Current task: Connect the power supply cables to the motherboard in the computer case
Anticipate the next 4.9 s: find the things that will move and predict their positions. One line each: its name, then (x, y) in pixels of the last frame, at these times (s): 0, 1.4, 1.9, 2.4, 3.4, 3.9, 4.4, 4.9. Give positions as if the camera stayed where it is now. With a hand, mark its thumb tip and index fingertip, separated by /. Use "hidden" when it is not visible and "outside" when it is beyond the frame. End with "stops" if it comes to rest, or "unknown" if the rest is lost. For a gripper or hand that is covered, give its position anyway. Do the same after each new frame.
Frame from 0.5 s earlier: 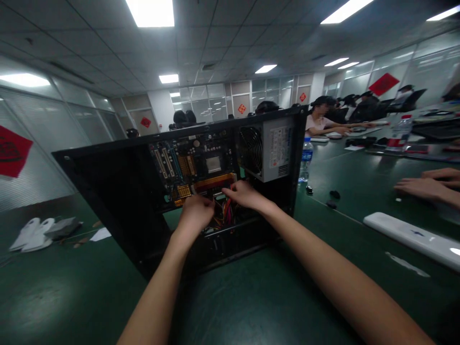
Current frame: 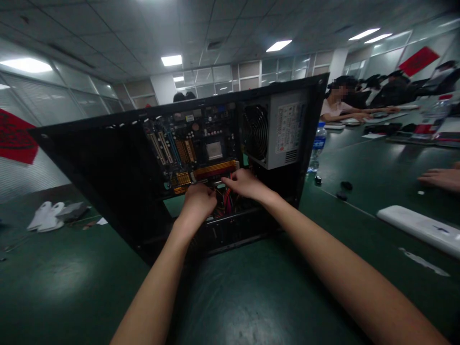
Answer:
left hand: (215, 193)/(214, 201) (214, 189)/(213, 193) (210, 192)/(216, 190) (208, 198)/(212, 200) (215, 198)/(220, 206) (217, 191)/(216, 199) (216, 192)/(216, 199) (214, 189)/(212, 194)
right hand: (222, 179)/(231, 190) (219, 179)/(228, 189) (223, 179)/(224, 179) (224, 179)/(221, 179) (222, 177)/(224, 172) (224, 178)/(223, 176) (222, 178)/(221, 176) (225, 179)/(225, 177)

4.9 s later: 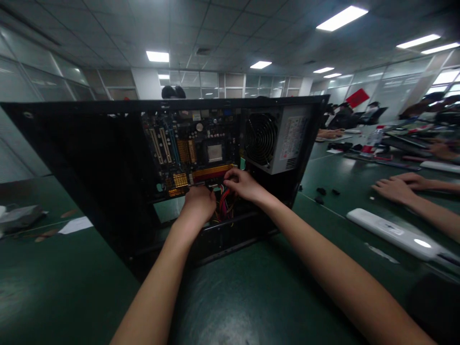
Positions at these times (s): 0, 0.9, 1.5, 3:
right hand: (224, 182)/(225, 180) (226, 192)/(224, 188) (225, 192)/(223, 189) (228, 187)/(223, 189)

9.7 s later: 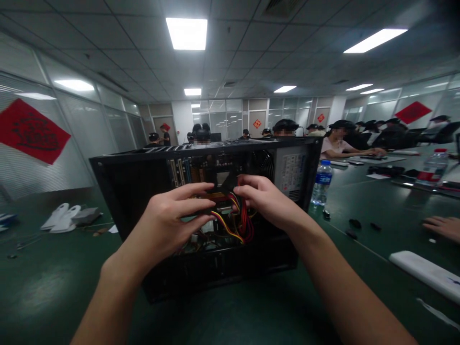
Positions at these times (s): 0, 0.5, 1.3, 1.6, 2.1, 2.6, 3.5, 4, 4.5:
power supply cable bundle with black connector: (236, 212) (223, 212) (227, 219) (227, 222) (229, 225) (228, 234) (227, 227) stops
left hand: (210, 216)/(217, 206) (209, 210)/(210, 196) (217, 219)/(220, 189) (218, 222)/(216, 193) (216, 222)/(220, 195) (211, 218)/(218, 198) (221, 220)/(220, 231) (219, 219)/(219, 228) (217, 219)/(217, 226)
right hand: (229, 191)/(224, 193) (219, 194)/(218, 186) (217, 204)/(207, 193) (217, 210)/(206, 198) (215, 213)/(212, 187) (219, 221)/(208, 220) (228, 214)/(226, 213) stops

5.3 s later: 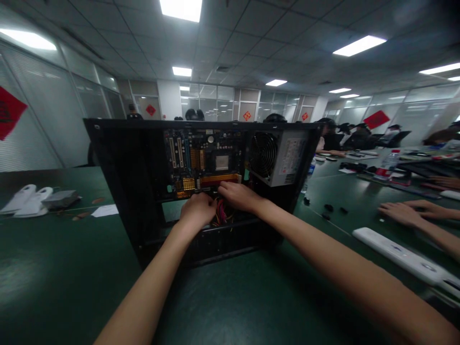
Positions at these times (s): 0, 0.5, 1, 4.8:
open black computer case: (213, 190) (213, 190) (213, 190) (87, 226)
left hand: (215, 202)/(214, 209) (211, 195)/(210, 198) (216, 194)/(211, 196) unknown
right hand: (225, 196)/(222, 194) (232, 193)/(226, 193) (231, 191)/(229, 193) (183, 231)/(182, 249)

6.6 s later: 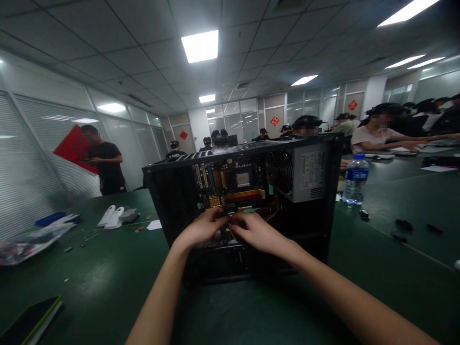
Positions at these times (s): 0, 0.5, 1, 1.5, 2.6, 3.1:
power supply cable bundle with black connector: (230, 226) (237, 224) (237, 222) (240, 220) (243, 222) (244, 222)
left hand: (229, 218)/(229, 218) (227, 234)/(231, 215) (229, 222)/(230, 210) (232, 221)/(233, 203) (235, 220)/(236, 198) (237, 223)/(238, 198)
right hand: (232, 225)/(230, 226) (235, 219)/(237, 225) (235, 216)/(234, 220) (238, 209)/(236, 198) (238, 213)/(231, 197) (239, 218)/(229, 200)

